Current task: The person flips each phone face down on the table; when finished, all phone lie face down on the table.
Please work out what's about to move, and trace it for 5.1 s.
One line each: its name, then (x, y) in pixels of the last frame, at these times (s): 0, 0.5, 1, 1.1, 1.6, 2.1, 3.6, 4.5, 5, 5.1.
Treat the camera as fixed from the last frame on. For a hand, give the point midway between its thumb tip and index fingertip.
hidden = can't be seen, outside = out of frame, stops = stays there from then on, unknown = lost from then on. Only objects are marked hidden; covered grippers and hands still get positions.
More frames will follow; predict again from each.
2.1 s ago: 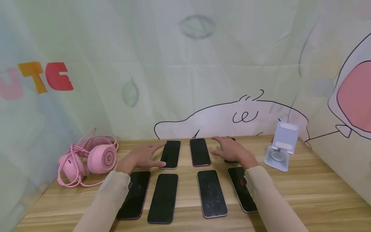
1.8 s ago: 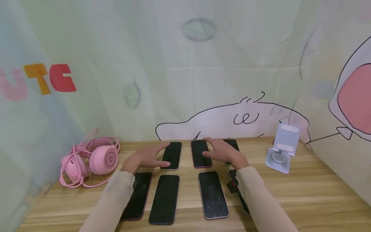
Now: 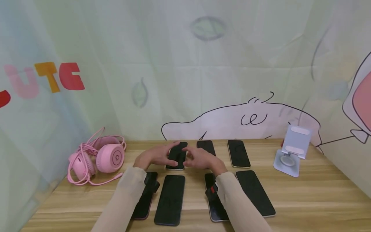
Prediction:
light blue phone: (177, 156) (177, 156) (177, 155) (177, 155) (177, 154) (176, 151) (172, 149) (172, 154) stops
left hand: (173, 153) (175, 154) (175, 153) (175, 153) (175, 151) (178, 148) (166, 143) (164, 152) stops
right hand: (176, 156) (175, 155) (177, 153) (178, 152) (179, 150) (177, 146) (176, 149) (175, 153) stops

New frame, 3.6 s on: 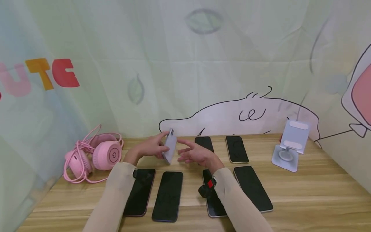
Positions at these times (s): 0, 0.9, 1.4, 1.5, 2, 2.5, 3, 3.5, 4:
left hand: (164, 140) (162, 150) (162, 150) (162, 151) (162, 151) (164, 152) (167, 154) (173, 156) (183, 153)
right hand: (173, 146) (173, 150) (174, 151) (174, 151) (174, 152) (174, 152) (179, 152) (186, 149) (193, 147)

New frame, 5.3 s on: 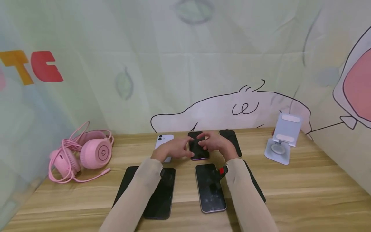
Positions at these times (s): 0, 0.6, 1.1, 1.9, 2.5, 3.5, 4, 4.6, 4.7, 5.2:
left hand: (187, 147) (189, 148) (189, 149) (189, 145) (189, 137) (188, 136) (187, 135) (186, 138) (186, 139) (187, 142)

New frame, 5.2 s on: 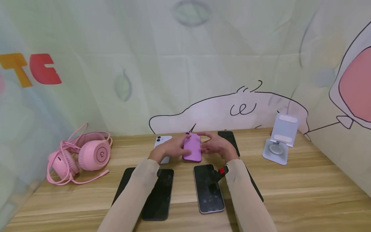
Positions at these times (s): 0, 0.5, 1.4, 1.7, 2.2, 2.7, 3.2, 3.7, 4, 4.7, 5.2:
left hand: (185, 142) (186, 147) (193, 147) (200, 148) (209, 147) (214, 147) stops
right hand: (191, 139) (192, 140) (200, 140) (209, 138) (220, 138) (225, 138) (228, 138) (227, 138) (227, 138) (229, 133) (227, 130)

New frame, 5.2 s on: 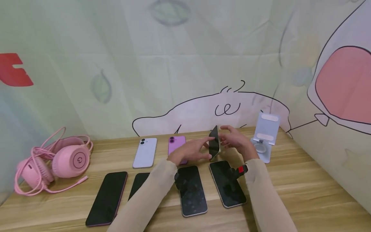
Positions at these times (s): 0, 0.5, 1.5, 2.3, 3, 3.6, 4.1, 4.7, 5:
left hand: (206, 146) (206, 139) (202, 136) (200, 141) (199, 146) (199, 148) stops
right hand: (212, 130) (209, 132) (205, 139) (208, 140) stops

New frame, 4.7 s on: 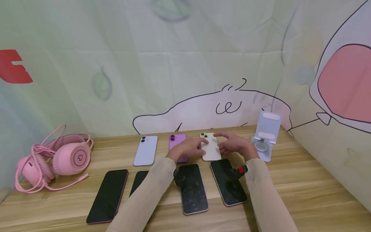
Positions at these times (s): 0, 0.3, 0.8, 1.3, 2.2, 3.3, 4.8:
left hand: (200, 147) (200, 147) (200, 148) (201, 150) (199, 147) (170, 153) (128, 167)
right hand: (208, 140) (209, 140) (209, 141) (209, 141) (203, 140) (178, 146) (142, 159)

